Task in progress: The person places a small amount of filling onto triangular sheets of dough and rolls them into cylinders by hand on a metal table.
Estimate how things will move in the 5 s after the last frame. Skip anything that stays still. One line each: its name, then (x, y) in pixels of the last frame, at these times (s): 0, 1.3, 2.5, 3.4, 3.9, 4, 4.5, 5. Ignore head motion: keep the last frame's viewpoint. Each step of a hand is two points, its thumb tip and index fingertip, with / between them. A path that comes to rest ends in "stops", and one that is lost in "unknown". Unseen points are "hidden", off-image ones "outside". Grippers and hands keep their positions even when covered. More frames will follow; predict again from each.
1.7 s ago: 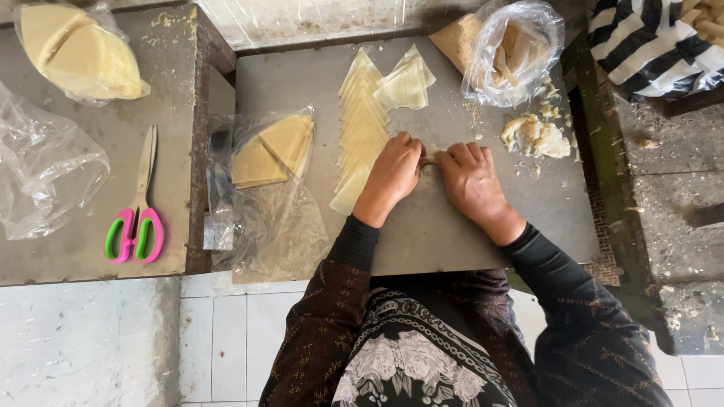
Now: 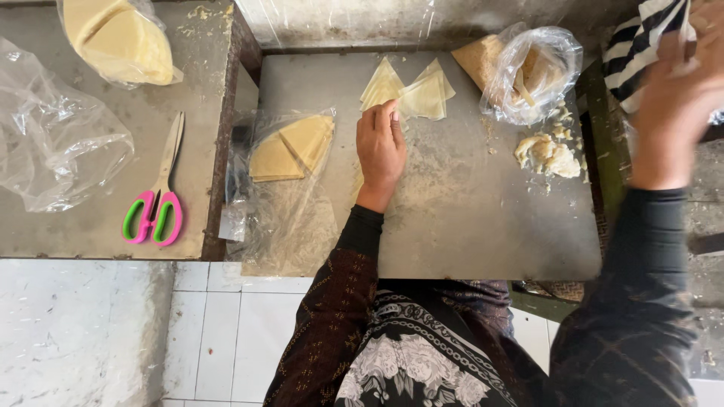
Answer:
thin triangular dough sheet: (421, 95) (455, 97) (407, 138) (446, 165) stops
small pale plastic spoon: (523, 87) (523, 87) (523, 87) (520, 85) hidden hidden hidden (555, 85)
left hand: (396, 115)/(394, 100) (405, 118)/(403, 108) (389, 122)/(383, 116) (428, 169)/(416, 166) (430, 168)/(421, 164) (430, 168)/(421, 163) (430, 166)/(426, 154) (425, 166)/(420, 154)

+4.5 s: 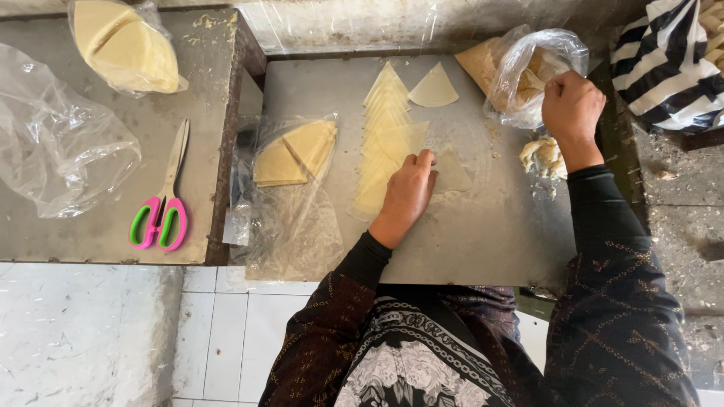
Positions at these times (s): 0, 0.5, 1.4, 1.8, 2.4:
small pale plastic spoon: hidden (564, 90) (459, 170) (459, 172) (492, 149)
right hand: (555, 86)/(553, 89) (589, 106)/(582, 104) (484, 176)/(484, 170) (486, 174)/(488, 169) (528, 155)/(523, 151)

